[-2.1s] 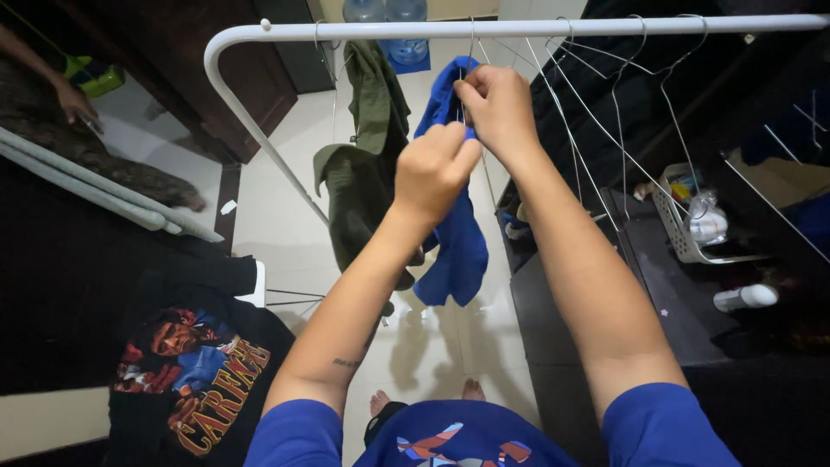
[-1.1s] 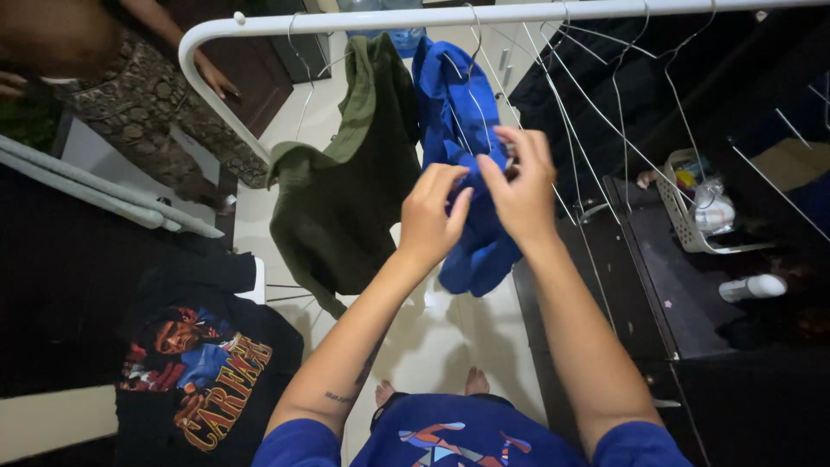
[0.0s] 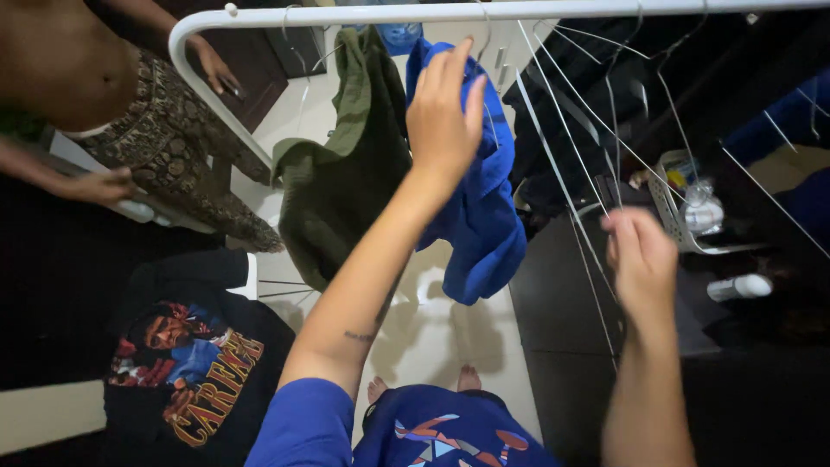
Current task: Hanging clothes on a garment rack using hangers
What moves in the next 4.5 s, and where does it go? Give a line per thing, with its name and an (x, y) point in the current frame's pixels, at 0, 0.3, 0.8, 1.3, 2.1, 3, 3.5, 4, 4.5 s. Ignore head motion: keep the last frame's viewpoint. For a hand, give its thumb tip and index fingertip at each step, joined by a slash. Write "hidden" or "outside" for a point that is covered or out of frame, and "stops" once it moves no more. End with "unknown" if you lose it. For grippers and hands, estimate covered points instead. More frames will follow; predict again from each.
blue collared shirt on hanger: (480, 182) (395, 296) stops
black Scarface print T-shirt: (192, 361) (192, 361) (192, 361) (192, 361) (215, 333) (229, 342) (226, 353) (232, 351) (91, 418)
silver wire hanger: (577, 221) (577, 298) (449, 313) (324, 328) (270, 312) (257, 292) (272, 297) (275, 302) (205, 337)
left hand: (477, 81)/(473, 48) (497, 254)/(512, 245) (430, 358)/(429, 328) (298, 328)/(295, 328) (298, 381)/(295, 380) (220, 418)/(222, 415) (155, 399)/(153, 404) (153, 378)/(156, 381) (62, 409)/(70, 406)
right hand: (621, 219)/(604, 226) (611, 327)/(597, 334) (504, 371)/(511, 387) (371, 327)/(369, 341) (295, 304)/(299, 326) (291, 290)/(293, 313) (303, 295)/(304, 316) (308, 301)/(310, 316) (248, 307)/(260, 315)

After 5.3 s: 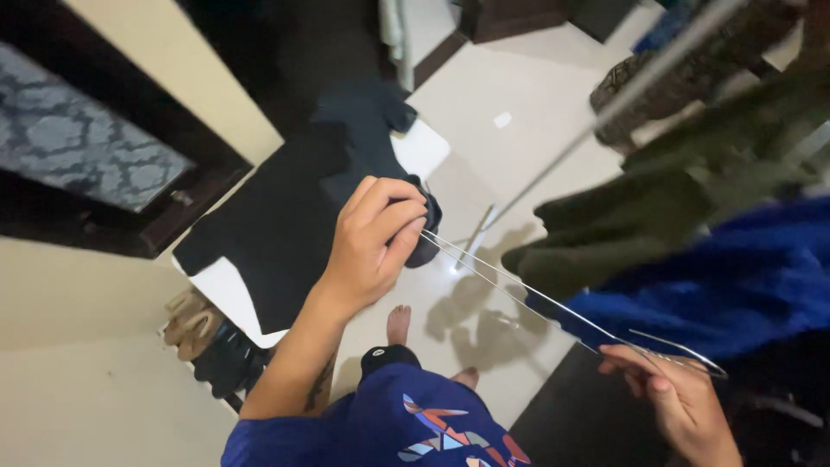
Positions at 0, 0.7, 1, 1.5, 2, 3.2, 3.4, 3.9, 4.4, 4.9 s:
black Scarface print T-shirt: (421, 227) (571, 325) (580, 295) (512, 228) (495, 208) (394, 212) (394, 202) (397, 167) (429, 169) (449, 182)
silver wire hanger: (564, 309) (608, 350) (572, 338) (569, 301) (546, 263) (435, 171) (406, 152) (383, 141) (436, 136) (475, 147)
left hand: (418, 213)/(424, 213) (534, 255)/(537, 250) (566, 283)/(569, 279) (556, 276)/(551, 263) (533, 265)/(535, 256) (423, 143)/(411, 162) (370, 129)/(360, 146) (363, 136)/(358, 145) (427, 128)/(422, 126) (433, 137)/(426, 140)
right hand: (656, 378)/(607, 349) (689, 459)/(642, 430) (622, 422)/(588, 400) (584, 370)/(551, 358) (559, 299)/(536, 306) (451, 188)/(451, 191) (487, 166)/(487, 170) (510, 148)/(512, 153) (466, 153)/(462, 164) (484, 150)/(483, 128)

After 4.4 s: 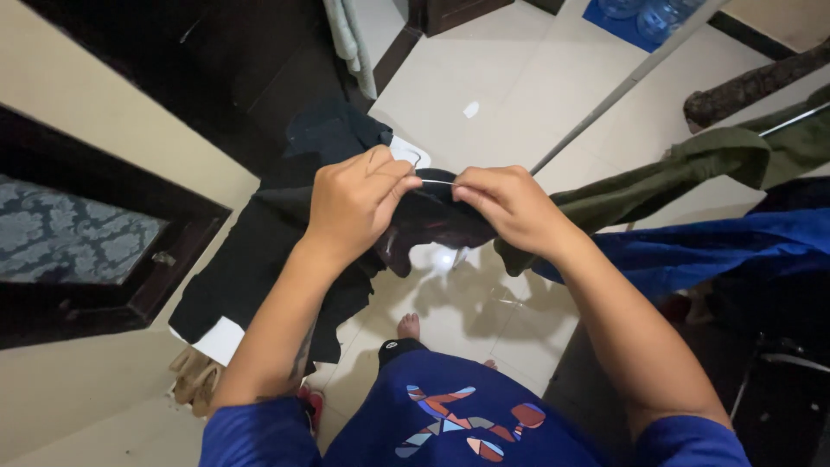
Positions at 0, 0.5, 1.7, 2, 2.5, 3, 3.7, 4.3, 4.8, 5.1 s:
blue collared shirt on hanger: (713, 257) (713, 257) (713, 257) (713, 257) (713, 257) (713, 257) (820, 281) (750, 239) (746, 232) (734, 238)
black Scarface print T-shirt: (428, 221) (455, 240) (548, 294) (605, 350) (642, 438) (625, 418) (698, 428) (793, 376) (826, 300) (826, 285)
silver wire hanger: (425, 179) (474, 193) (584, 251) (638, 331) (732, 451) (691, 445) (796, 401) outside outside outside
left hand: (417, 178)/(411, 174) (426, 189)/(419, 190) (521, 226)/(525, 228) (563, 292)/(574, 296) (641, 399)/(654, 408) (712, 368)/(708, 364) (825, 182)/(817, 203) (788, 174)/(796, 181) (785, 174)/(789, 180) (787, 178)/(788, 180)
right hand: (458, 189)/(456, 199) (483, 196)/(476, 172) (590, 248)/(585, 242) (648, 354)/(649, 329) (707, 454)/(686, 459) (674, 459)/outside (720, 417)/(689, 423) outside outside outside

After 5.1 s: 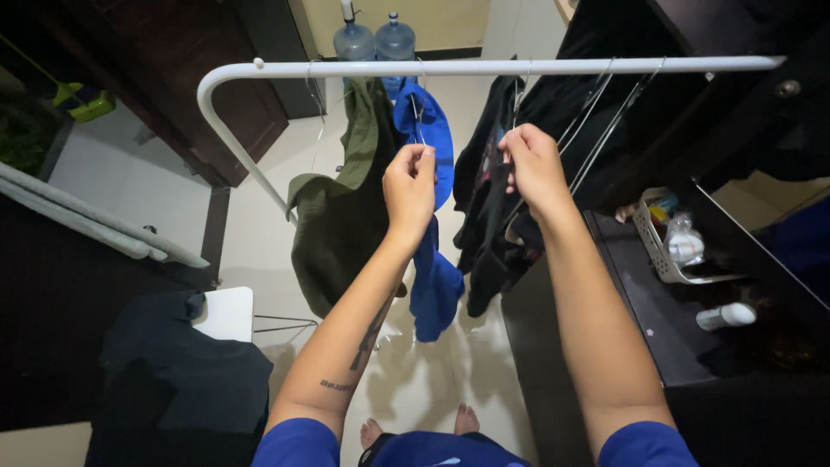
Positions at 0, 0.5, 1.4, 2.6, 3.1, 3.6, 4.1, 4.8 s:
blue collared shirt on hanger: (432, 208) (417, 315) stops
black Scarface print T-shirt: (490, 201) (491, 188) (492, 165) (491, 211) stops
plain black T-shirt: (156, 441) (156, 441) (156, 441) (156, 441) (156, 441) (156, 441) outside outside
silver wire hanger: (514, 114) (514, 118) (513, 122) (523, 129) (523, 129) hidden hidden hidden
silver wire hanger: (577, 130) (568, 146) (602, 185) hidden (393, 389) (245, 398) (228, 349) (209, 346)
left hand: (429, 152)/(435, 151) (491, 195)/(487, 163) (515, 207)/(518, 170) (463, 412)/(465, 394) (385, 388)/(389, 384) (261, 373)/(262, 367) (246, 405)/(226, 413) (310, 437)/(309, 442)
right hand: (508, 135)/(500, 147) (546, 163)/(570, 142) (622, 157)/(603, 148) (526, 416)/(519, 427) (426, 398)/(428, 411) (330, 389)/(326, 399) (297, 337)/(296, 355) (277, 342)/(278, 359)

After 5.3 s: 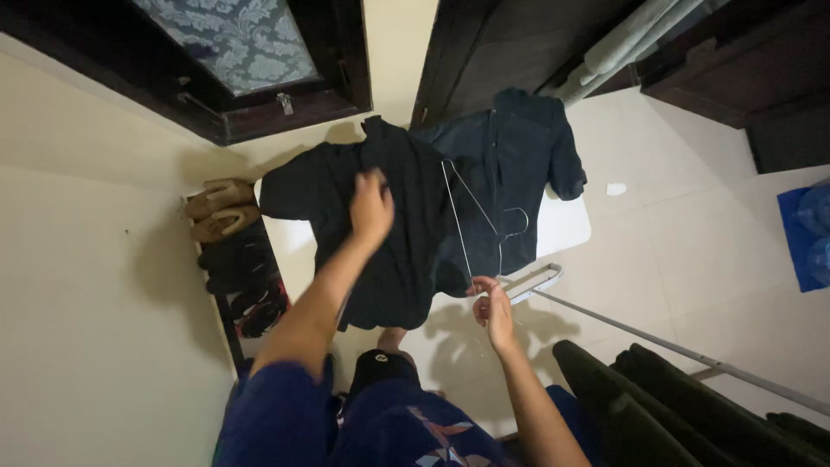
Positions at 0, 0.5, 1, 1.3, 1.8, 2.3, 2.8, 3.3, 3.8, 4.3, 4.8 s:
plain black T-shirt: (370, 227) (381, 223) (385, 233) (389, 239) (423, 301) hidden hidden hidden hidden hidden hidden
silver wire hanger: (477, 233) (496, 228) (491, 227) (477, 198) (464, 182) (708, 250) (763, 428) (615, 433) (664, 439) (712, 459) outside
left hand: (389, 195)/(381, 187) (435, 254)/(429, 258) (413, 221)/(394, 200) (405, 205)/(405, 201) (458, 244)/(452, 230) (508, 411)/(512, 396) (638, 398)/(633, 393) (675, 374)/(672, 375) (713, 435)/(760, 430) (753, 441)/(793, 441) outside
right hand: (499, 281)/(473, 278) (511, 286)/(480, 280) (483, 281)/(473, 277) (451, 267)/(459, 257) (455, 260)/(463, 257) (643, 346)/(628, 367) outside outside outside/(625, 437) outside/(651, 443) (600, 361)/(598, 334)

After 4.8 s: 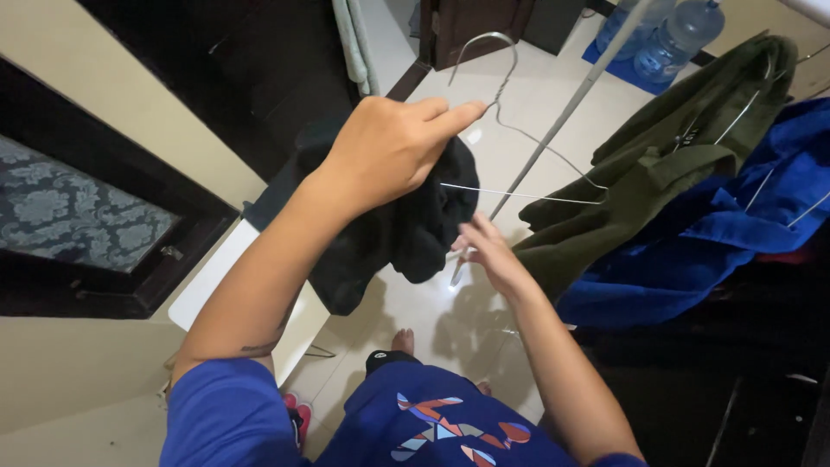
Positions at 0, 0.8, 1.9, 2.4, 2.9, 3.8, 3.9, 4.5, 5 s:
olive green shirt on hanger: (661, 162) (661, 162) (661, 162) (661, 162) (661, 162) (661, 162) (661, 162) (661, 162) (678, 185)
plain black T-shirt: (396, 221) (412, 199) (439, 194) (452, 205) (484, 227) (600, 264) (614, 242) (592, 188) (591, 196)
silver wire hanger: (499, 156) (417, 161) (498, 145) (501, 156) (536, 185) (707, 157) (722, 131) (696, 81) (709, 64)
left hand: (447, 129)/(483, 111) (367, 170)/(392, 154) (364, 126)/(368, 130) (437, 157)/(446, 150) (497, 155)/(498, 160) (685, 131)/(715, 124) (693, 109)/(717, 104) (672, 128)/(683, 100) (697, 82)/(707, 74)
right hand: (463, 228)/(457, 216) (528, 146)/(529, 153) (528, 148)/(522, 165) (531, 162)/(526, 177) (542, 199)/(535, 218) (699, 141)/(679, 155) (722, 118)/(698, 136) (690, 89)/(687, 86) (770, 87)/(757, 91)

